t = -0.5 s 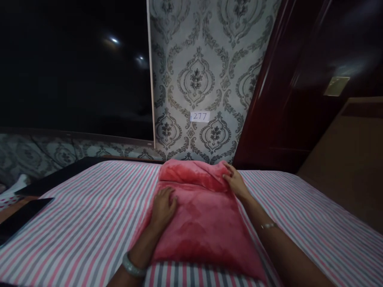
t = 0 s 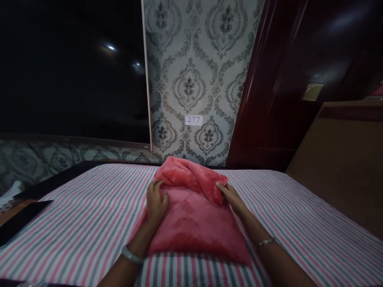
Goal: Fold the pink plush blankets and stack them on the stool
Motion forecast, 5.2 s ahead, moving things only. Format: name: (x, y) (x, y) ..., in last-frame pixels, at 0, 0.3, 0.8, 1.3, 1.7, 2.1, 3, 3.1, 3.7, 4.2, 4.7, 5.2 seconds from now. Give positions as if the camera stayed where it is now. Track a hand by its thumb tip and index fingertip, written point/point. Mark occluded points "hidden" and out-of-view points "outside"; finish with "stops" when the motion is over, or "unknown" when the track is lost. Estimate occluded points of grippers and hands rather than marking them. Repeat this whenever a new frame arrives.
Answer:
left hand: (164, 191)/(164, 182) (159, 189)/(157, 183) (142, 192)/(149, 195) (154, 173)/(152, 168) (151, 200)/(150, 192) (154, 193)/(151, 190) (158, 190)/(151, 182) (158, 195)/(151, 186) (156, 208)/(149, 196) (152, 212)/(147, 200) (188, 220)/(189, 198) (186, 224)/(187, 203)
right hand: (216, 183)/(216, 186) (217, 198)/(215, 201) (230, 217)/(222, 219) (229, 182)/(227, 186) (239, 200)/(234, 201) (237, 212)/(234, 221) (232, 210)/(233, 207) (234, 210)/(233, 206) (236, 221)/(235, 210) (239, 226)/(238, 215) (195, 212)/(192, 194) (193, 219)/(190, 201)

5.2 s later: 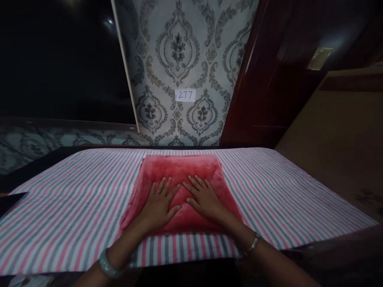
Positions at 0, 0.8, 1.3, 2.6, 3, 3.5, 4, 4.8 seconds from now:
left hand: (179, 205)/(180, 185) (169, 166)/(166, 160) (169, 164)/(165, 158) (213, 179)/(216, 182) (211, 169)/(214, 170) (210, 171)/(214, 171) (214, 176)/(224, 171) (211, 168)/(211, 167)
right hand: (186, 200)/(183, 183) (200, 164)/(200, 161) (210, 159)/(206, 155) (216, 165)/(212, 161) (219, 160)/(214, 160) (217, 159)/(214, 160) (216, 160)/(216, 158) (215, 166)/(213, 163)

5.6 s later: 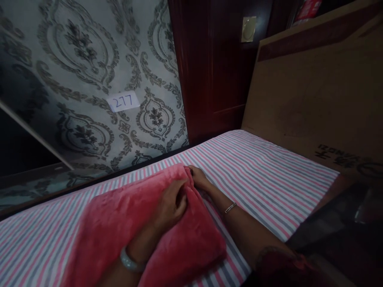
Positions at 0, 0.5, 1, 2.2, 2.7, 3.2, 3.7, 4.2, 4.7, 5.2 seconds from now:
pink plush blanket: (144, 226) (148, 230) (163, 229) (153, 232) (147, 237) (149, 238) (150, 236) (145, 241) stops
left hand: (184, 194)/(186, 182) (192, 201)/(192, 183) (159, 195)/(160, 182) (108, 211)/(105, 207) (92, 234)/(98, 237) (97, 211)/(104, 208) (91, 221)/(94, 214) outside/(76, 260) outside/(79, 262) outside/(72, 269)
right hand: (184, 176)/(183, 174) (192, 171)/(187, 169) (190, 167)/(188, 164) (162, 188)/(165, 179) (163, 188)/(165, 180) (164, 188)/(165, 180) (164, 187)/(166, 180) (164, 187)/(167, 180) (169, 204)/(168, 188) (192, 230)/(185, 210)

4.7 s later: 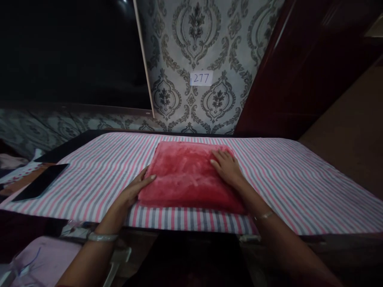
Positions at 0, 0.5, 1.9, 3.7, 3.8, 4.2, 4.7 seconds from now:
pink plush blanket: (191, 174) (191, 174) (194, 173) (194, 184) stops
left hand: (155, 175)/(154, 165) (155, 181)/(150, 166) (162, 203)/(166, 181) (168, 143)/(166, 148) (168, 143)/(165, 148) (165, 145)/(164, 150) (193, 164)/(191, 155)
right hand: (212, 161)/(212, 152) (223, 185)/(221, 172) (227, 209)/(225, 188) (223, 148)/(223, 150) (223, 151)/(224, 151) (226, 154)/(225, 153) (198, 164)/(191, 154)

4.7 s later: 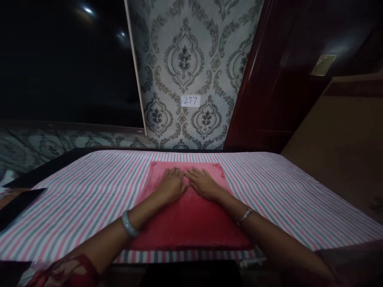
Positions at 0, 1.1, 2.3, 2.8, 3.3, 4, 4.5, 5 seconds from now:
left hand: (186, 183)/(183, 173) (196, 185)/(196, 170) (170, 170)/(165, 163) (180, 209)/(186, 195) (183, 232)/(193, 211) (195, 196)/(195, 179) (176, 173)/(173, 163) (175, 172)/(172, 163)
right hand: (191, 182)/(184, 173) (195, 171)/(194, 165) (208, 170)/(210, 165) (193, 190)/(185, 182) (204, 169)/(205, 164) (191, 189)/(193, 176) (195, 184)/(196, 172) (206, 176)/(208, 167)

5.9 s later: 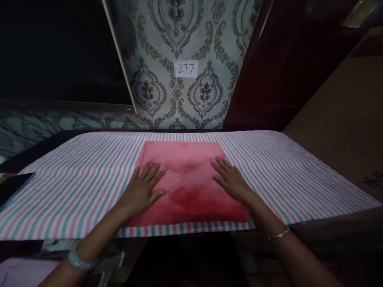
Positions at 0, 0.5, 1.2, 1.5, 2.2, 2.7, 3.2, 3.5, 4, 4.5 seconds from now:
left hand: (164, 192)/(165, 172) (148, 184)/(149, 171) (152, 207)/(148, 182) (159, 191)/(157, 169) (163, 163)/(156, 152) (177, 153)/(177, 145) (174, 152)/(170, 146) (166, 147)/(162, 148) (158, 142)/(154, 140) (182, 198)/(182, 177)
right hand: (212, 176)/(210, 163) (223, 174)/(219, 165) (232, 194)/(229, 177) (220, 181)/(213, 167) (210, 159)/(210, 149) (191, 149)/(188, 144) (198, 148)/(198, 146) (209, 146)/(207, 147) (212, 144)/(215, 140) (193, 191)/(192, 174)

